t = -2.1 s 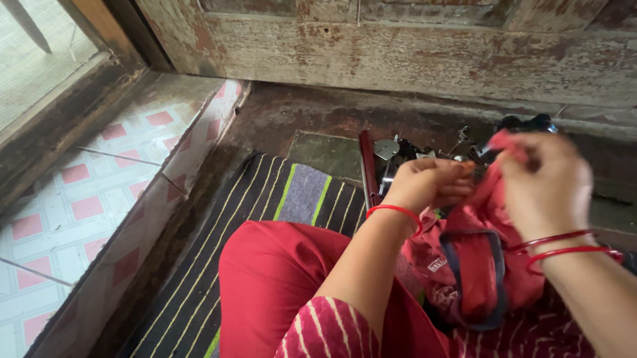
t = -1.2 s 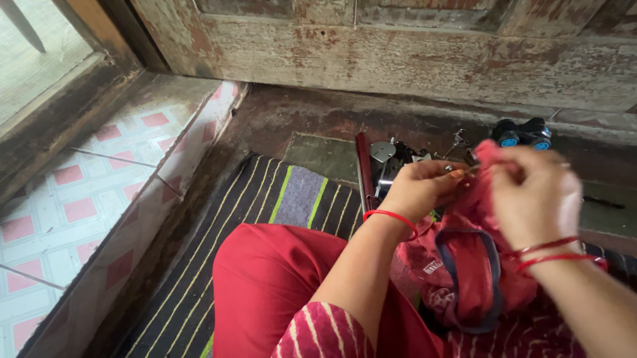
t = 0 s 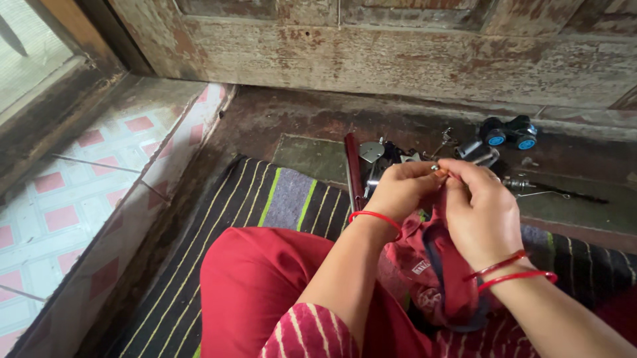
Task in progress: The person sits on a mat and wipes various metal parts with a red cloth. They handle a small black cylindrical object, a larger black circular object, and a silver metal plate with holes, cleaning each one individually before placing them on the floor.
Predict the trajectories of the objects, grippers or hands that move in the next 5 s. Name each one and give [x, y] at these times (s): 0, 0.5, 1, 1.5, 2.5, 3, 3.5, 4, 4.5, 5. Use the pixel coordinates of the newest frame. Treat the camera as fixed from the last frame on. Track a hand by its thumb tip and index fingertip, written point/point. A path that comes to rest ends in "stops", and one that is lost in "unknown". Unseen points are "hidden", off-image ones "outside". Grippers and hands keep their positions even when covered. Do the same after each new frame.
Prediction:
red cloth: [438, 264] [442, 261] [446, 255] [450, 258] [460, 258] [455, 263] [464, 257] [465, 255] [467, 262] [453, 282]
small cylindrical metal part: [435, 168] [435, 168] [438, 169] [436, 176] [401, 169] hidden hidden hidden hidden hidden
silver metal plate with holes: [411, 159] [411, 159] [411, 159] [411, 159] [411, 159] [417, 172] [422, 178] [405, 174] [388, 160] [388, 160]
black and silver round disc: hidden hidden hidden hidden [441, 201] [441, 201] [441, 201] [441, 201] [441, 201] [461, 210]
left hand: [442, 176]/[450, 174] [444, 175]/[451, 174] [446, 174]/[455, 174] [450, 177]/[456, 173] [412, 171]/[401, 183] [411, 199]/[396, 181] [426, 188]/[410, 181] [395, 161]/[389, 157] [418, 209]/[409, 195] [422, 216]/[429, 209]
right hand: [457, 179]/[449, 164] [460, 172]/[452, 162] [464, 168]/[466, 158] [469, 167]/[465, 160] [472, 195]/[471, 189] [456, 202]/[454, 197] [478, 191]/[478, 185] [510, 182]/[512, 178] [504, 201]/[503, 201] [472, 246]/[476, 246]

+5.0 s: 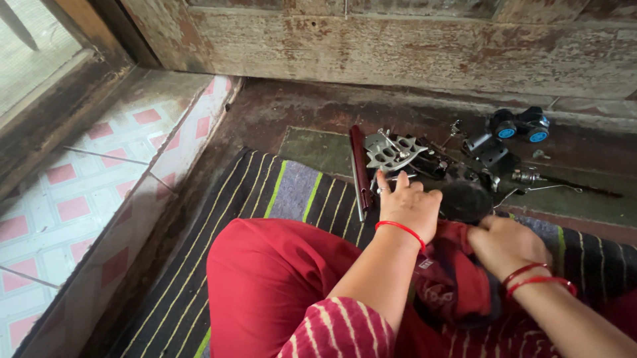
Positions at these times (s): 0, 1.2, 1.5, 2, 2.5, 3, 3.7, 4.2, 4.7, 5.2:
red cloth: [456, 273] [446, 253] [458, 249] [450, 258] [444, 257] [446, 255] [453, 254] [449, 262] [438, 268] [448, 264]
black and silver round disc: [464, 201] [476, 157] [474, 166] [473, 163] [453, 151] [455, 156] [467, 165] [450, 154] [449, 156] [465, 167]
left hand: [424, 208]/[431, 200] [456, 177]/[460, 167] [463, 179]/[470, 168] [458, 174]/[465, 169] [440, 166]/[447, 161] [440, 166]/[446, 157] [446, 172]/[455, 165] [429, 162]/[435, 155] [430, 167]/[436, 162] [440, 174]/[449, 167]
right hand: [475, 237]/[478, 237] [470, 180]/[468, 170] [497, 166]/[498, 161] [477, 176]/[474, 165] [470, 197]/[455, 162] [454, 186]/[472, 162] [481, 173]/[508, 154] [461, 190]/[474, 146] [445, 220]/[448, 158] [456, 213]/[466, 152]

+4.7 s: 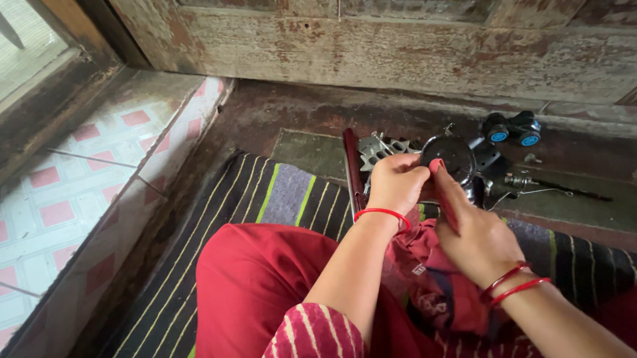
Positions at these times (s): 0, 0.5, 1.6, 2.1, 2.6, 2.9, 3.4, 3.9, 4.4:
red cloth: [435, 273] [445, 270] [441, 282] [431, 283] [438, 278] [429, 284] [437, 274] [449, 285] [458, 289]
black and silver round disc: [447, 161] [462, 172] [434, 172] [436, 177] [438, 175] [435, 167] [405, 162] [411, 190] [403, 189]
left hand: [428, 171]/[434, 167] [437, 179]/[446, 172] [404, 139]/[445, 162] [403, 137]/[444, 155] [396, 132]/[437, 155] [406, 136]/[422, 146] [391, 146]/[394, 143] [446, 213]/[454, 198] [445, 221]/[451, 210]
right hand: [442, 226]/[446, 163] [453, 218]/[463, 157] [424, 230]/[433, 164] [420, 235]/[424, 168] [429, 223]/[449, 160] [425, 234]/[427, 169] [439, 250]/[440, 199] [466, 251]/[463, 231] [477, 250]/[471, 236]

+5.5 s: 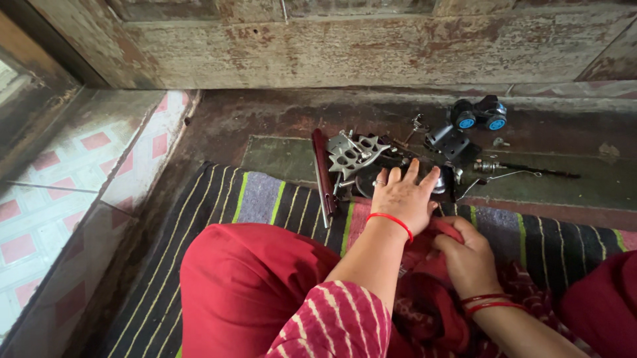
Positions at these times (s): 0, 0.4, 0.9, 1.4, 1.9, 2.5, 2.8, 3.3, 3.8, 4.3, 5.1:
red cloth: [430, 278] [428, 278] [426, 276] [425, 266] [415, 269] [415, 269] [411, 270] [409, 271] [416, 271] [406, 272] [412, 273]
black round cup with chrome rim: [437, 182] [441, 186] [435, 184] [414, 162] [431, 173] [423, 176] [422, 176] [407, 164] [412, 172] stops
left hand: [433, 203]/[434, 166] [434, 202]/[433, 177] [416, 179]/[418, 170] [396, 143]/[389, 151] [404, 143]/[411, 155] [374, 124]/[393, 151] [375, 121]/[418, 149] [358, 118]/[404, 139] [377, 120]/[397, 131] [369, 118]/[387, 132] [384, 122]/[397, 130]
right hand: [437, 238]/[431, 225] [437, 239]/[430, 225] [436, 238]/[428, 224] [447, 225]/[441, 210] [418, 213]/[424, 183] [414, 202]/[420, 168] [405, 207]/[408, 167] [408, 214]/[408, 171] [417, 220]/[422, 161] [398, 228]/[395, 163] [412, 220]/[431, 156]

